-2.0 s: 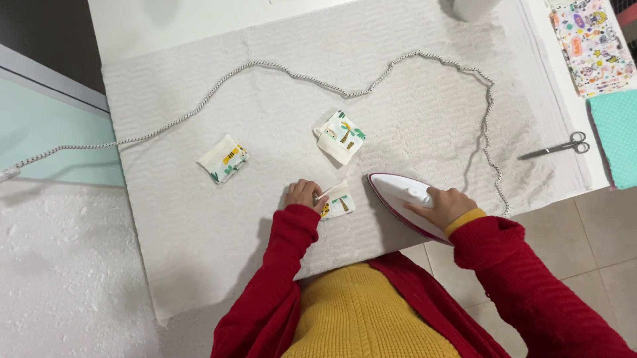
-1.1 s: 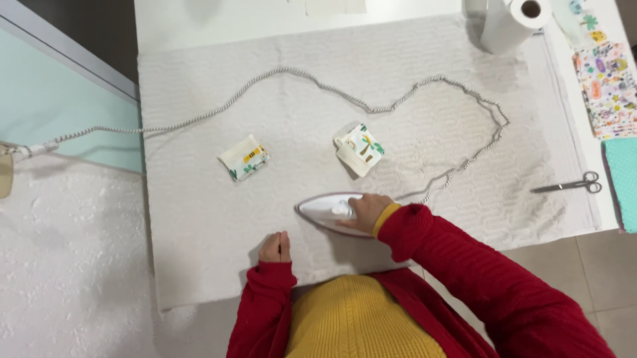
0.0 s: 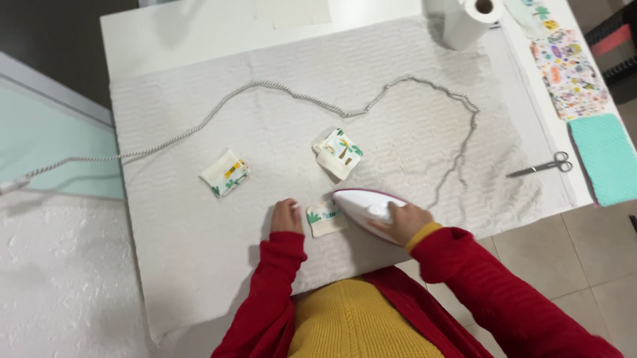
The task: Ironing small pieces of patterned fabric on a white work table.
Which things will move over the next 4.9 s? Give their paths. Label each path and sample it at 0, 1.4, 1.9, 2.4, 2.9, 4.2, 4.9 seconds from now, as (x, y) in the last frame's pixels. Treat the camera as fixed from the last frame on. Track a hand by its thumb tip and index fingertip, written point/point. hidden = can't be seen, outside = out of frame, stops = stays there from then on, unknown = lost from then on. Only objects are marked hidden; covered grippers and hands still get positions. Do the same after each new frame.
white and maroon iron: (376, 212) (439, 193) (439, 193) (439, 193) (439, 193) (416, 211) (430, 208)
cream fabric piece with palm tree print: (324, 219) (322, 216) (327, 161) (330, 156) (327, 156) (334, 151) (334, 151)
cream fabric piece with yellow bee print: (225, 173) (225, 173) (225, 173) (225, 173) (225, 173) (296, 201) (302, 209)
left hand: (299, 209)/(295, 203) (308, 215)/(304, 211) (318, 162)/(310, 149) (319, 155)/(312, 140) (292, 166)/(276, 148) (287, 207)/(273, 201) (301, 204)/(293, 199)
right hand: (367, 223)/(393, 212) (351, 208)/(350, 175) (327, 164)/(332, 161) (337, 164)/(345, 152) (327, 152)/(330, 142) (420, 217)/(430, 208) (433, 216)/(447, 199)

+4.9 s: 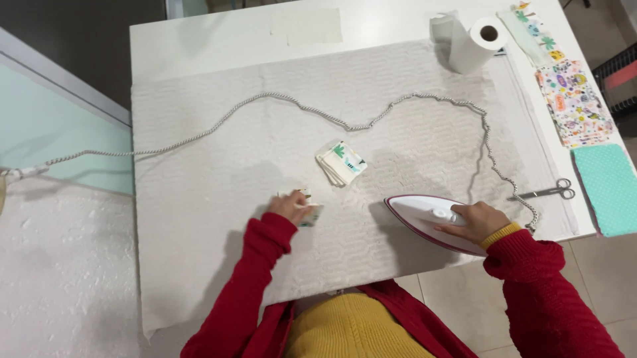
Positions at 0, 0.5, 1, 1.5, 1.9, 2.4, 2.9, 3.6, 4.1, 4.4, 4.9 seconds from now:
white and maroon iron: (434, 221) (374, 224) (359, 217) stops
cream fabric piece with yellow bee print: (308, 213) (341, 229) stops
left hand: (307, 208)/(300, 203) (327, 235)/(319, 220) (303, 238)/(303, 234) (303, 237)/(303, 235) (305, 238)/(306, 234) (305, 238)/(306, 235) (304, 235)/(305, 233) (317, 244)/(318, 238) (315, 237)/(314, 233) stops
right hand: (437, 229)/(452, 214) (372, 232)/(390, 221) (354, 222)/(375, 214) stops

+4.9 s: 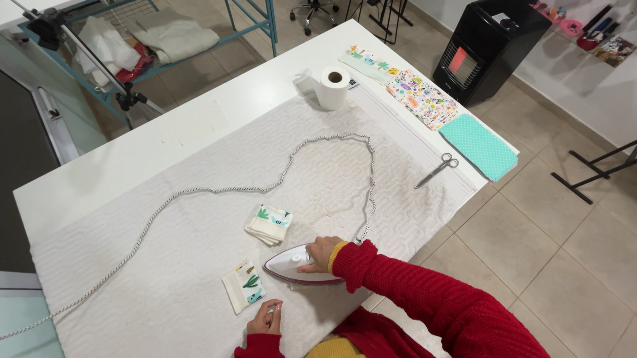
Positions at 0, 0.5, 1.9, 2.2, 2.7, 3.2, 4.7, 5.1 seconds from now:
white and maroon iron: (302, 265) (301, 264) (325, 269) (346, 268) (371, 254) (366, 248) (302, 279) (301, 275)
cream fabric piece with yellow bee print: hidden hidden (303, 285) (310, 276) (313, 276) (311, 278) hidden hidden
left hand: (280, 307)/(279, 304) (280, 307)/(280, 303) (285, 310)/(283, 308) (296, 274)/(289, 265) (301, 275)/(294, 271) (298, 272)/(295, 271) (281, 328)/(279, 327) (278, 324)/(277, 322)
right hand: (297, 273)/(319, 259) (298, 273)/(319, 258) (320, 273)/(342, 263) (340, 272)/(363, 263) (367, 254)/(382, 244) (360, 247)/(375, 235) (302, 289)/(317, 269) (297, 289)/(317, 273)

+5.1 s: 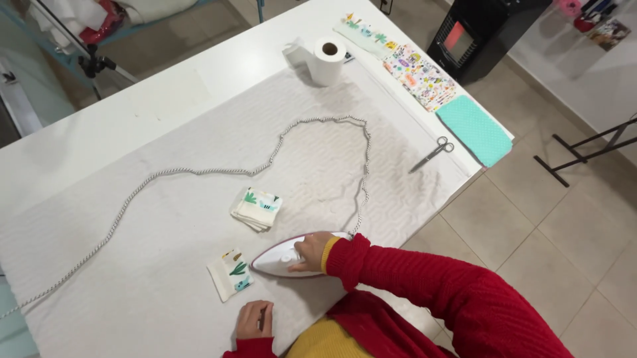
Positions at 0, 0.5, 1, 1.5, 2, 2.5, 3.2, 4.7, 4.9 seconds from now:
white and maroon iron: (293, 257) (296, 256) (296, 256) (301, 253) (334, 240) (341, 235) (345, 234) (287, 278) (289, 274)
cream fabric piece with yellow bee print: hidden hidden hidden (282, 270) (282, 270) (287, 267) (258, 217) stops
left hand: (269, 304)/(267, 302) (271, 303)/(269, 303) (271, 303)/(269, 301) (276, 303)/(271, 287) (267, 255)/(264, 242) (283, 263)/(276, 258) (266, 232)/(243, 226) (243, 315)/(237, 311) (228, 319)/(223, 315)
right hand: (289, 271)/(310, 254) (294, 272)/(311, 252) (293, 272)/(312, 253) (295, 262)/(316, 247) (327, 242)/(352, 234) (333, 235)/(356, 225) (337, 237)/(359, 226) (281, 286)/(302, 264) (285, 282)/(304, 263)

